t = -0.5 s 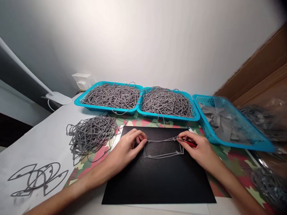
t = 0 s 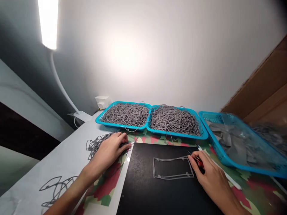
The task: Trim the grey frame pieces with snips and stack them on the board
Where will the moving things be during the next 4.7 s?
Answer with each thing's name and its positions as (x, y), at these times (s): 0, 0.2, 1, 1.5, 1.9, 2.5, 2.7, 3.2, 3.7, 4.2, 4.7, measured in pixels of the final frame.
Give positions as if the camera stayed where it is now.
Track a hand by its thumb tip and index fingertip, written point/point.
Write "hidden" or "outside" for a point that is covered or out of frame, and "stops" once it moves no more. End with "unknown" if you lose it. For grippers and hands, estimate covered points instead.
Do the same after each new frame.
red-handled snips: (198, 161) (195, 159) (203, 163) (205, 174) (205, 195) (225, 212) (228, 211) (215, 192) (207, 198) (208, 192) (215, 197)
grey frame piece: hidden hidden (98, 140) (191, 201) (194, 202) outside outside (181, 204) (169, 199) (168, 194) (171, 197)
left hand: (130, 143)/(125, 145) (129, 141)/(125, 147) (97, 107)/(99, 114) (168, 185)/(160, 191) outside/(183, 211) outside outside (172, 194)/(162, 192) (152, 182)/(143, 192) (151, 187)/(142, 193) (152, 184)/(142, 192)
right hand: (189, 157)/(192, 161) (191, 159)/(191, 160) (195, 160)/(194, 163) (190, 166)/(200, 182) (192, 203)/(201, 207) outside outside (199, 214)/(202, 198) (189, 200)/(198, 204) (193, 191)/(198, 195) (200, 197)/(198, 197)

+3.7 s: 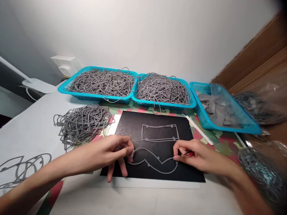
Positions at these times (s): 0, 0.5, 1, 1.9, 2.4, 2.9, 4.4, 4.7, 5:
red-handled snips: (187, 155) (189, 150) (195, 153) (183, 148) (187, 146) (187, 145) (190, 147) (191, 144) (189, 136)
grey frame piece: (155, 160) (153, 156) (156, 159) (160, 162) (160, 162) (161, 162) (160, 158) (159, 154) (159, 144)
left hand: (137, 150)/(129, 159) (137, 154)/(128, 160) (137, 152)/(127, 159) (139, 147)/(128, 153) (140, 152)/(129, 157) (140, 144)/(131, 149) (140, 145)/(141, 144) (140, 143)/(139, 142) (141, 135)/(135, 136)
right hand: (172, 158)/(179, 160) (177, 151)/(180, 154) (182, 155)/(180, 155) (173, 152)/(177, 153) (173, 150)/(178, 151) (176, 146)/(179, 151) (178, 149)/(178, 149) (179, 144)/(179, 143) (178, 134)/(178, 133)

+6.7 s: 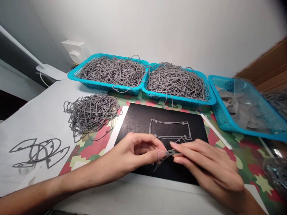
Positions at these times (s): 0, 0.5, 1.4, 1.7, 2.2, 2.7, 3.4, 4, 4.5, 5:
red-handled snips: (178, 153) (175, 154) (173, 156) (173, 157) (173, 159) (173, 160) (175, 159) (205, 145) (205, 139) (201, 132)
grey frame piece: (168, 153) (168, 154) (168, 154) (168, 155) (168, 156) (168, 156) (169, 157) (170, 153) (171, 148) (168, 139)
left hand: (169, 154)/(165, 159) (168, 154)/(165, 159) (167, 156)/(166, 163) (169, 157)/(165, 165) (169, 160)/(168, 168) (169, 160)/(168, 169) (168, 161)/(165, 169) (165, 153)/(159, 157) (158, 143)/(156, 148) (157, 126)/(152, 129)
right hand: (180, 156)/(172, 144) (180, 155)/(172, 147) (179, 157)/(173, 148) (179, 156)/(172, 150) (180, 157)/(172, 151) (181, 158)/(172, 152) (182, 158)/(173, 155) (186, 143)/(182, 138) (185, 139)/(185, 136) (188, 128)/(188, 133)

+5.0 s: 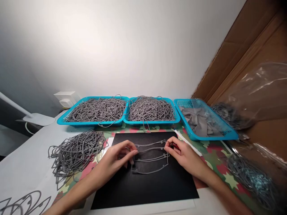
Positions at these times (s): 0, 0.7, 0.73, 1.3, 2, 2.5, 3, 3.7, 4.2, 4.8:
red-handled snips: (174, 147) (177, 138) (177, 137) (179, 137) (180, 137) (181, 141) (178, 178) (178, 174) (183, 174) (192, 188)
grey frame piece: (150, 161) (151, 151) stops
grey frame piece: hidden hidden hidden hidden (81, 152) (37, 152) (159, 181) (152, 191) (150, 186) (149, 188)
left hand: (138, 150)/(135, 154) (114, 144)/(109, 145) (111, 145)/(106, 146) (98, 146)/(97, 153) (81, 145)/(81, 152) (7, 124)/(25, 132) (142, 161)/(146, 166) (129, 182)/(125, 180) (131, 175)/(128, 177) (120, 191)/(125, 187)
right hand: (164, 146)/(166, 151) (175, 138)/(174, 138) (176, 138)/(175, 138) (178, 138)/(179, 141) (177, 138)/(178, 139) (171, 139)/(175, 142) (159, 192)/(163, 193) (165, 174)/(168, 172) (170, 174)/(167, 171) (176, 190)/(174, 188)

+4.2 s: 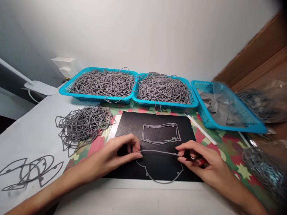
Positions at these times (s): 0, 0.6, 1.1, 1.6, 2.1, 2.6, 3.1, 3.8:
red-handled snips: (197, 160) (205, 174) (197, 162) (201, 182) (194, 163) (196, 158) (189, 156) (199, 161)
grey frame piece: (161, 166) (159, 168) (160, 163) (160, 170) (160, 170) (156, 161) (157, 161) (161, 155)
left hand: (141, 153)/(137, 155) (129, 166)/(134, 163) (140, 150)/(136, 151) (131, 175)/(133, 173) (145, 160)/(143, 163) (138, 148)/(140, 148) (140, 149)/(141, 148) (127, 159)/(141, 163)
right hand: (181, 158)/(178, 155) (186, 173)/(184, 170) (189, 159)/(185, 161) (188, 175)/(189, 178) (188, 159)/(185, 163) (180, 155)/(180, 154) (180, 152)/(179, 157) (189, 161)/(187, 166)

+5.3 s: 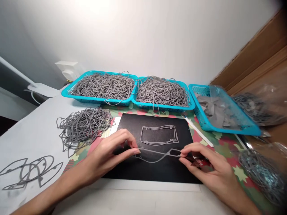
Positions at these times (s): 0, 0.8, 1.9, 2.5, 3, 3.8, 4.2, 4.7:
red-handled snips: (196, 160) (187, 169) (188, 157) (188, 155) (187, 149) (188, 145) (186, 140) (186, 131)
grey frame piece: (158, 155) (155, 166) (158, 157) (158, 158) (158, 158) (157, 157) (159, 146) (159, 136)
left hand: (134, 149)/(134, 150) (139, 155)/(138, 165) (137, 148)/(134, 152) (136, 142)/(133, 148) (137, 144)/(134, 149) (136, 147)/(135, 152) (139, 134)/(137, 140) (135, 124)/(132, 127)
right hand: (182, 159)/(182, 157) (169, 190)/(172, 171) (177, 154)/(175, 151) (177, 151)/(179, 154) (171, 151)/(173, 152) (176, 147)/(175, 148) (177, 137)/(178, 143) (176, 126)/(177, 127)

